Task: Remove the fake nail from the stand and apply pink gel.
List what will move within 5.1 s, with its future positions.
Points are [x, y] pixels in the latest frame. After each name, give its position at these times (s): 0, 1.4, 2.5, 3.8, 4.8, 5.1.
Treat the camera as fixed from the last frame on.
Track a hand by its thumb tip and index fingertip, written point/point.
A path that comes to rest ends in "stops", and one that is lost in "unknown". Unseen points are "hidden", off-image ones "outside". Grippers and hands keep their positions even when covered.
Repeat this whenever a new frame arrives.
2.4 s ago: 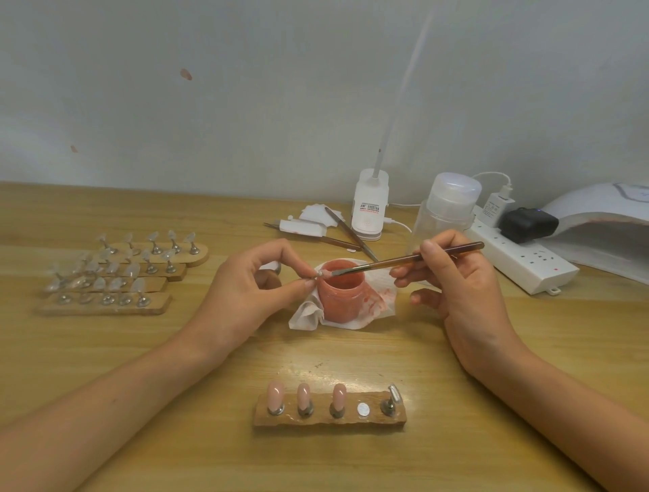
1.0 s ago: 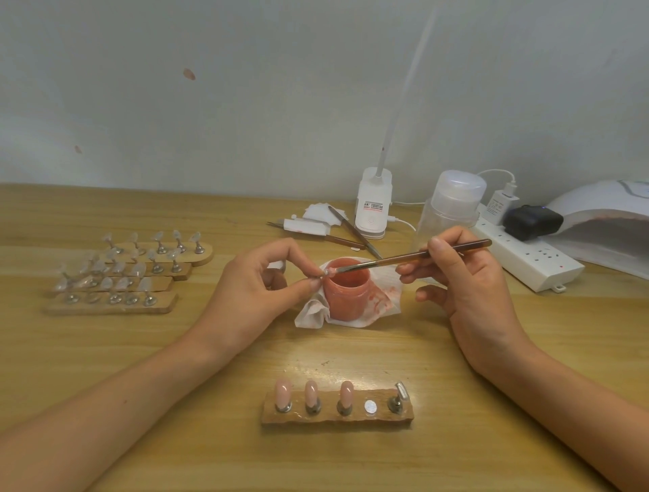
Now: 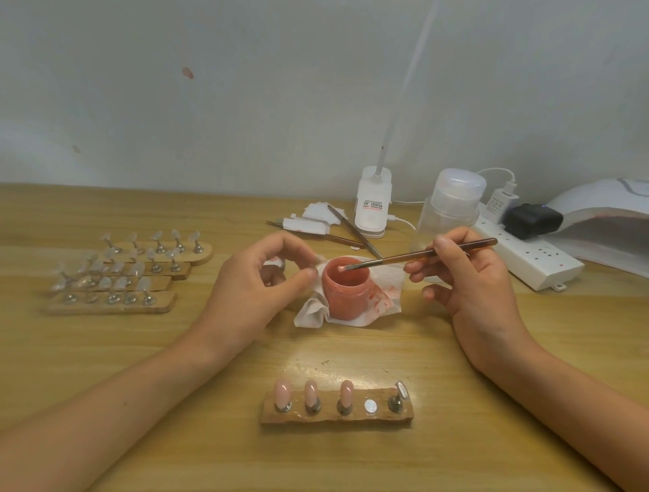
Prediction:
left hand: [316, 272]/[316, 267] [320, 276]/[320, 271] [319, 280]/[318, 278] [326, 283]/[324, 277] stops

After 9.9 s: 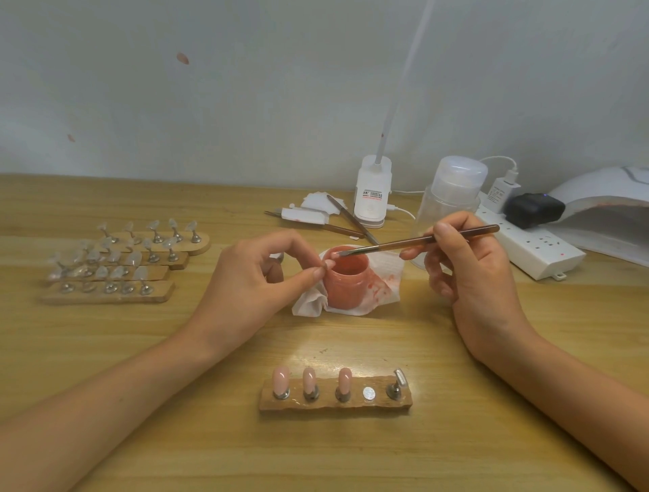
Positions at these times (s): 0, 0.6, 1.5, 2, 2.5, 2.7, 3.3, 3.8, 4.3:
brown-handled nail brush: [416, 241] [418, 241] [420, 242] [417, 247] [452, 242] [456, 240] [462, 251] [462, 253] [457, 254]
fake nail on metal peg: [328, 264] [329, 263] [328, 263] [328, 263] [326, 265] [327, 265] [315, 254] [371, 319] [371, 384]
left hand: [320, 272]/[318, 273] [322, 272]/[318, 274] [321, 266]/[316, 269] [325, 268]/[318, 270] [329, 272]/[317, 273] [329, 269]/[317, 270] [320, 255]/[315, 252] [380, 327]/[374, 316] [385, 389]/[385, 388]
right hand: [436, 218]/[433, 233] [437, 218]/[435, 233] [439, 218]/[436, 233] [436, 223]/[433, 235] [473, 217]/[473, 234] [478, 216]/[480, 232] [473, 237]/[471, 237] [479, 238]/[480, 241] [473, 234]/[470, 239]

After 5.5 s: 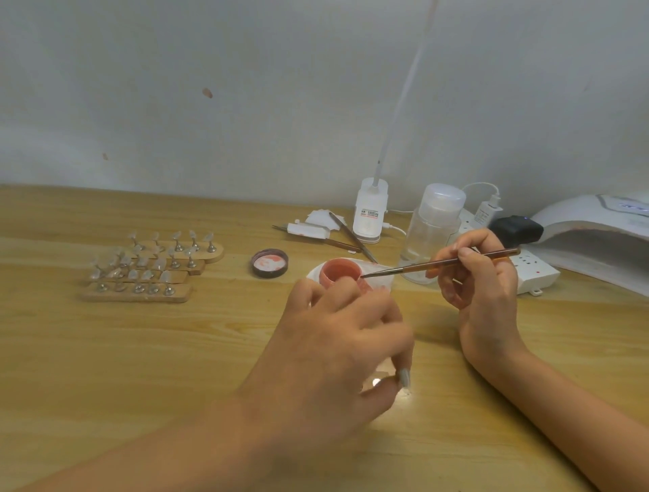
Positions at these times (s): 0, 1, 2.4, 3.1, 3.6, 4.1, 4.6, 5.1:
brown-handled nail brush: [439, 264] [405, 248] [397, 258] [399, 258] [396, 258] [401, 255] [399, 258] [410, 253]
fake nail on metal peg: [403, 379] [314, 254] [323, 272] [324, 273] [324, 272] stops
left hand: [401, 378]/[400, 375] [314, 260]/[313, 255] [318, 278]/[317, 274] [317, 277]/[318, 273] stops
right hand: [459, 245]/[454, 249] [411, 227]/[406, 240] [417, 238]/[412, 252] [418, 239]/[415, 251] [415, 237]/[411, 252] [421, 235]/[417, 249] [419, 237]/[415, 251] [425, 227]/[419, 243]

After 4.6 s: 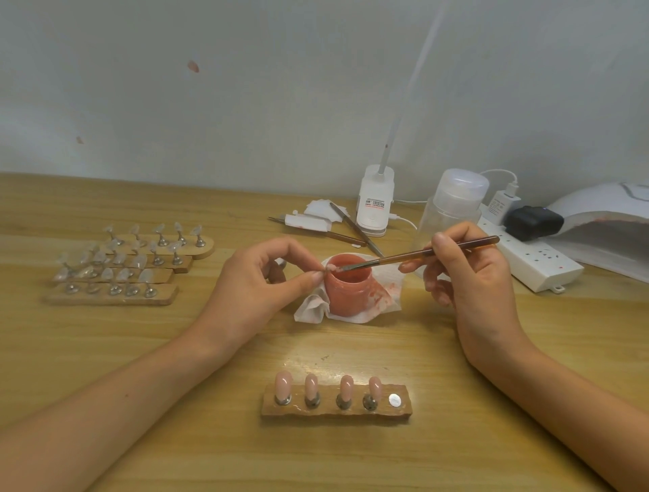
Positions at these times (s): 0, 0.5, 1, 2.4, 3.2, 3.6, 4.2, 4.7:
brown-handled nail brush: [416, 254] [428, 248] [407, 244] [418, 250] stops
right hand: [439, 229]/[433, 245] [445, 218]/[439, 236] [403, 224]/[405, 240] [443, 228]/[434, 244] [436, 230]/[429, 246] [439, 227]/[433, 244] [444, 227]/[435, 242] [438, 229]/[430, 245]

